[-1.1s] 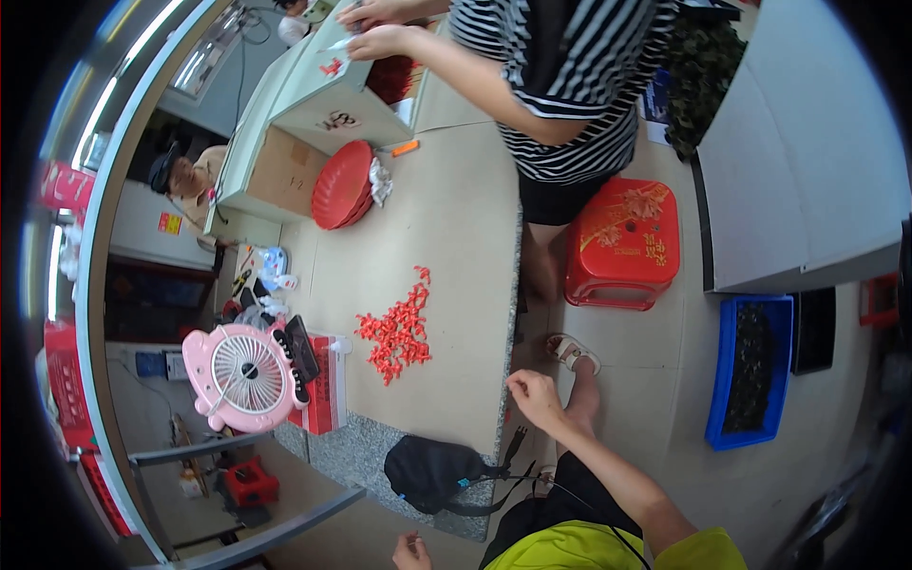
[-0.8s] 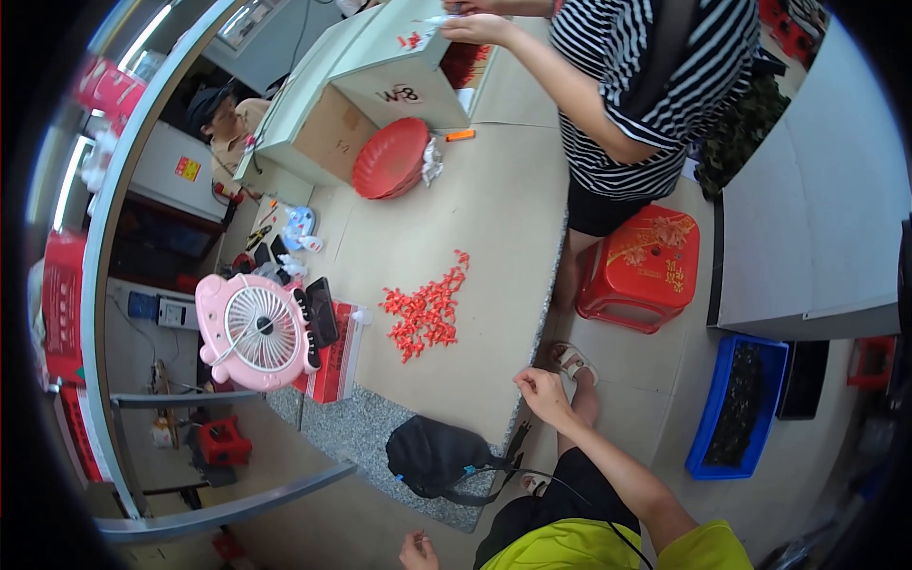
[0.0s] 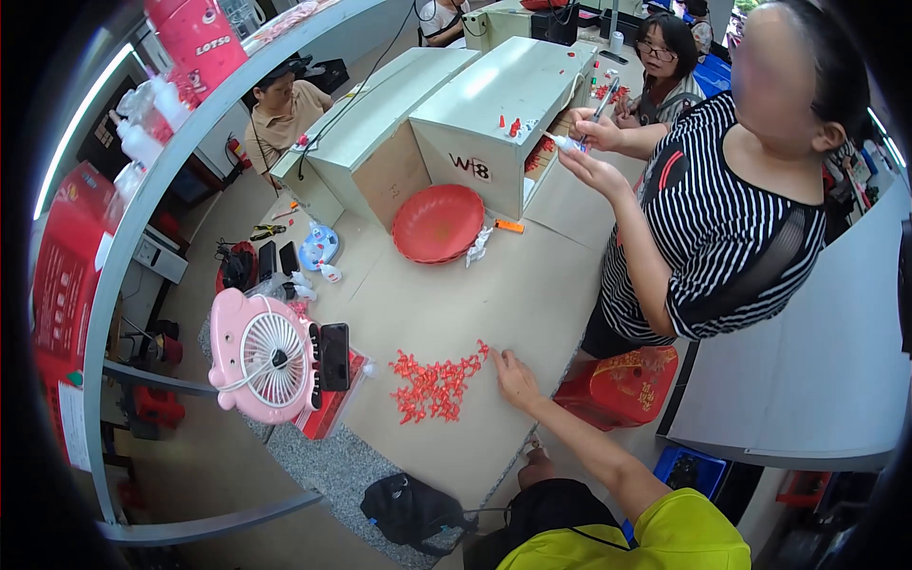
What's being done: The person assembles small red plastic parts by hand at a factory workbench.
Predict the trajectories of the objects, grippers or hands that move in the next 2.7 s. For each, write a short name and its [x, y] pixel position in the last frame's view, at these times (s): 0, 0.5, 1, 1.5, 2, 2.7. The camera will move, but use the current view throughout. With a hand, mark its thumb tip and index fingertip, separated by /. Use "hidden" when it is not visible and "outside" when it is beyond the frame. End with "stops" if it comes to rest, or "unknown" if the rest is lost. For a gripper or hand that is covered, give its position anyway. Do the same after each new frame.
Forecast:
left hand: outside outside [425, 539]/[417, 532] [420, 519]/[413, 510] [415, 509]/[410, 499] [414, 501]/[406, 493]
right hand: [509, 376]/[498, 350] [498, 373]/[483, 356] [495, 372]/[488, 367] [501, 362]/[494, 350] stops

